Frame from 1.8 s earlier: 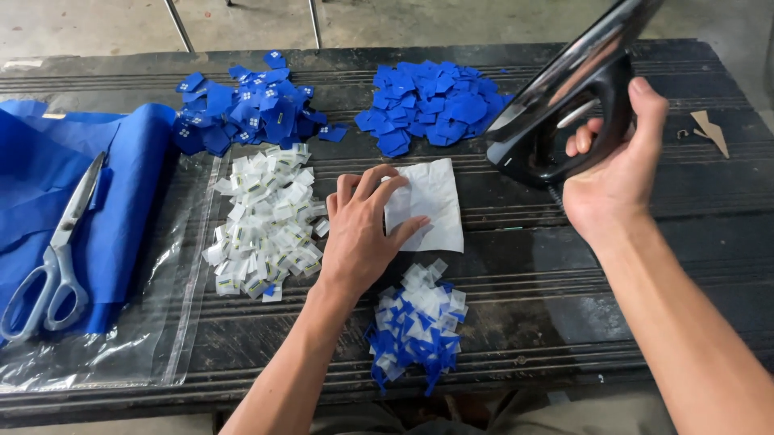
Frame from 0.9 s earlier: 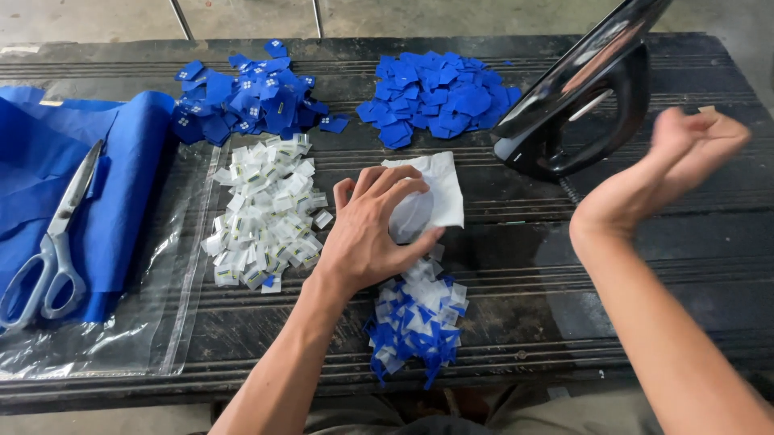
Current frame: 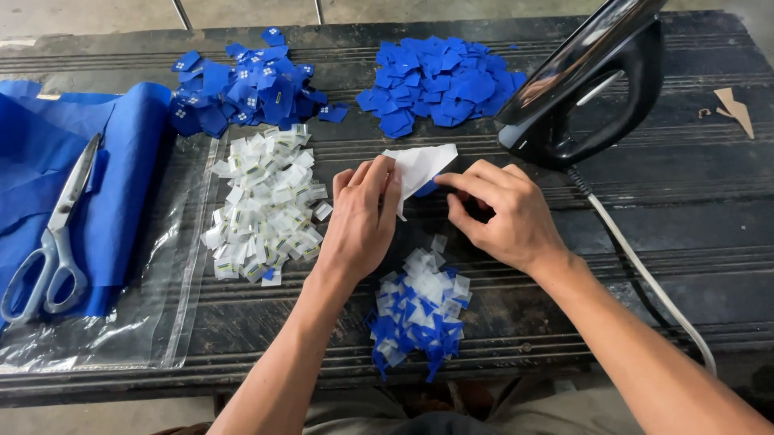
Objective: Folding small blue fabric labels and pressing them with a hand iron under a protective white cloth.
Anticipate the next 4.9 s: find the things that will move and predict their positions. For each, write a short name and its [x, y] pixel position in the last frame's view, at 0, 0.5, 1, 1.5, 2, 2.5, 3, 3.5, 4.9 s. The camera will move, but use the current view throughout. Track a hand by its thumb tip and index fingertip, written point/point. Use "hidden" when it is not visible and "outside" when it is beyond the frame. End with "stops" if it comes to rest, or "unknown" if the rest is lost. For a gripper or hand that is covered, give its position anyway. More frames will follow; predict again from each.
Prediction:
white pressing cloth: [416, 172] [400, 150] [386, 151] [366, 153] stops
small blue fabric piece: [426, 188] [423, 177] [423, 179] [422, 181] [423, 177] [426, 180] [425, 179] [427, 175] [415, 173]
small translucent transfer label: hidden [422, 177] [422, 177] [422, 177] [422, 177] [428, 174] [427, 173] [433, 169] [429, 233]
left hand: [397, 179]/[400, 184] [373, 168]/[380, 160] [382, 180]/[396, 162] [376, 191]/[375, 189] [416, 198]/[402, 167] [405, 182]/[402, 135] [413, 166]/[409, 145] [415, 172]/[425, 162] [409, 171]/[409, 162]
right hand: [448, 194]/[440, 183] [443, 196]/[436, 188] [440, 200]/[435, 185] [439, 195]/[434, 184] [425, 187]/[427, 162] [427, 185]/[431, 168] [427, 183]/[430, 171] [433, 176]/[436, 171] [436, 236]/[438, 234]

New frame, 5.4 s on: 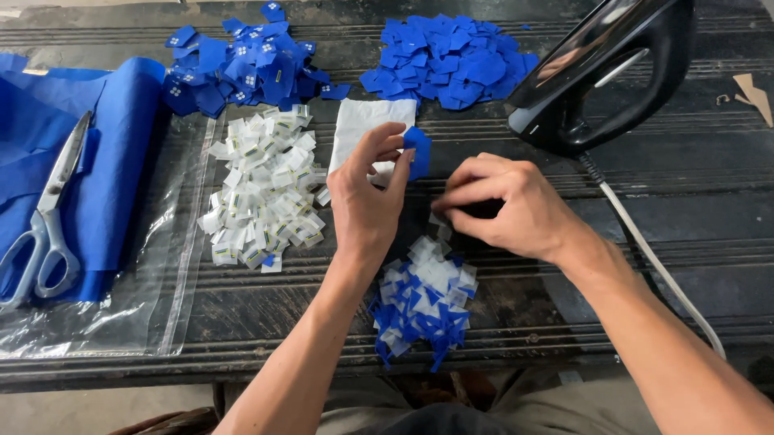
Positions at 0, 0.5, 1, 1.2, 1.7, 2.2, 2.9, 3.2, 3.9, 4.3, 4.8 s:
small blue fabric piece: [417, 152] [418, 155] [422, 155] [424, 156] [403, 139] [273, 68] hidden hidden hidden hidden hidden
small blue fabric piece: hidden hidden hidden hidden hidden hidden hidden hidden [428, 126] [434, 139] [428, 158]
left hand: [410, 152]/[404, 130] [409, 155]/[405, 134] [415, 153]/[406, 137] [419, 155]/[406, 139] [397, 136]/[383, 124] [286, 55]/[279, 51] [401, 145]/[402, 144] [401, 146]/[402, 144] [413, 126]/[407, 110] [427, 142]/[429, 133] [395, 154]/[402, 141]
right hand: [447, 211]/[437, 207] [448, 216]/[446, 211] [433, 164]/[441, 128] [428, 167]/[428, 135] [438, 157]/[432, 134] [438, 160]/[432, 140] [441, 111]/[448, 99] [444, 109]/[443, 107] [433, 140]/[427, 133] [428, 144]/[430, 116] [431, 152]/[429, 138]

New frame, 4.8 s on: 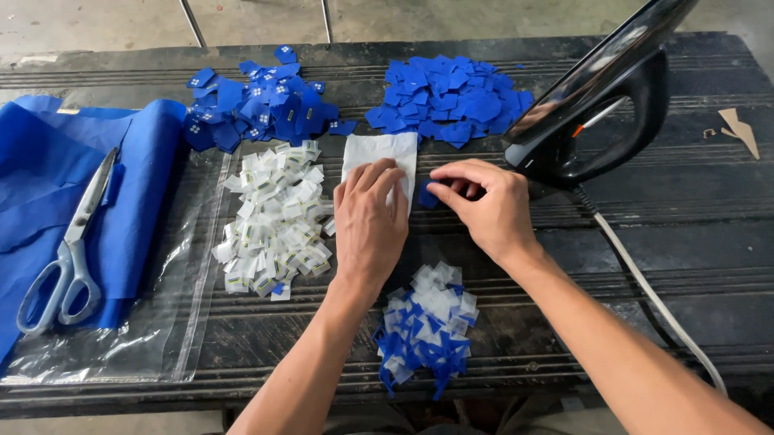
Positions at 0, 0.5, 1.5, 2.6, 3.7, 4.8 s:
small translucent transfer label: hidden hidden hidden [418, 165] [436, 185] [432, 187]
left hand: [398, 189]/[405, 177] [413, 200]/[406, 176] [312, 206]/[304, 192] [417, 170]/[419, 155] [432, 202]/[424, 192] [433, 202]/[424, 194]
right hand: [432, 186]/[430, 174] [425, 197]/[432, 180] [440, 183]/[438, 176] [422, 193]/[435, 157] [436, 190]/[434, 178] [436, 188]/[434, 170]

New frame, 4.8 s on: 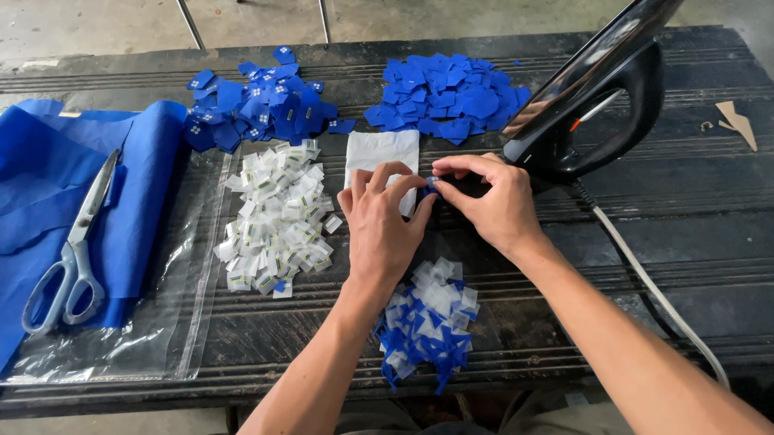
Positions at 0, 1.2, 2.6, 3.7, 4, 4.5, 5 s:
white pressing cloth: [381, 166] [374, 166] [358, 181] [358, 181] [358, 181] [358, 180] [381, 158]
left hand: [433, 198]/[423, 189] [426, 189]/[414, 171] [426, 192]/[418, 187] [426, 193]/[420, 187] [413, 186]/[412, 172] [405, 200]/[386, 165] [414, 197]/[420, 168]
right hand: [435, 184]/[433, 166] [440, 177]/[444, 162] [436, 181]/[438, 168] [435, 181]/[431, 167] [441, 177]/[439, 159] [442, 174]/[440, 160] [448, 156]/[441, 168]

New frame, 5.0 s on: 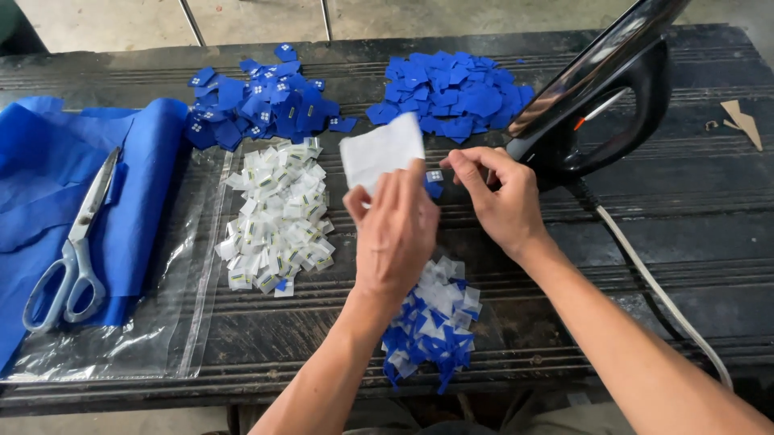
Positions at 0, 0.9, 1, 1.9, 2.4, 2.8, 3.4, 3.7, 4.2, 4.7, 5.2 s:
black clothes iron: [590, 93] [590, 93] [590, 93] [590, 93] [590, 93] [590, 93] [593, 90] [575, 89] [549, 163] [553, 185] [551, 184]
white pressing cloth: [383, 157] [436, 191] [436, 193] stops
left hand: [417, 196]/[424, 168] [411, 185]/[386, 157] [413, 190]/[387, 157] [423, 192]/[411, 172] [418, 189]/[409, 166] [418, 190]/[411, 170] stops
right hand: [451, 156]/[445, 168] [459, 169]/[467, 172] [460, 171]/[468, 170] [457, 179]/[461, 175] [509, 154]/[506, 153] [615, 134]/[640, 139] [631, 115]/[632, 126] [616, 96]/[629, 105] [528, 93]/[562, 125] [509, 137]/[555, 150] [508, 140]/[555, 149]

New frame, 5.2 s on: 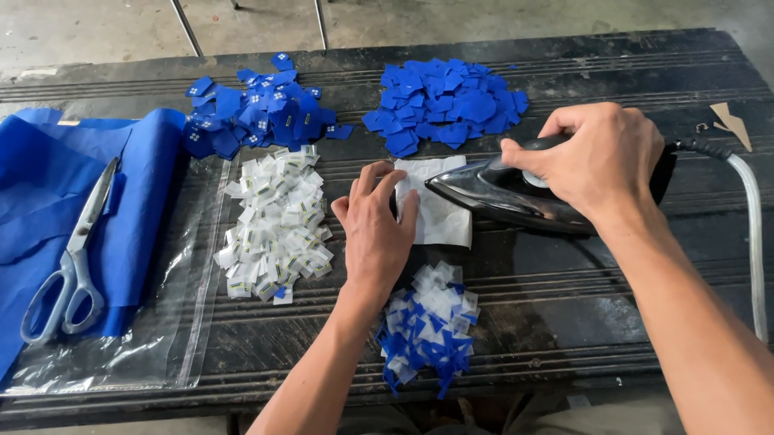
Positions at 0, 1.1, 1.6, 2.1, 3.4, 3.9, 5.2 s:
black clothes iron: [544, 186] [545, 181] [558, 167] [573, 84] [596, 91] stops
white pressing cloth: [433, 202] [433, 201] [433, 202] [432, 200] [435, 198] [437, 194] [394, 153]
left hand: [414, 195]/[408, 179] [414, 194]/[406, 177] [413, 195]/[407, 179] [412, 195]/[406, 179] [465, 243]/[434, 202] [467, 239]/[437, 203] [383, 199]/[403, 156]
right hand: [501, 144]/[547, 153] [502, 136]/[544, 144] [523, 113]/[560, 117] [651, 37]/[616, 83] [516, 137]/[510, 140] [498, 165]/[491, 142] [434, 196]/[447, 189]

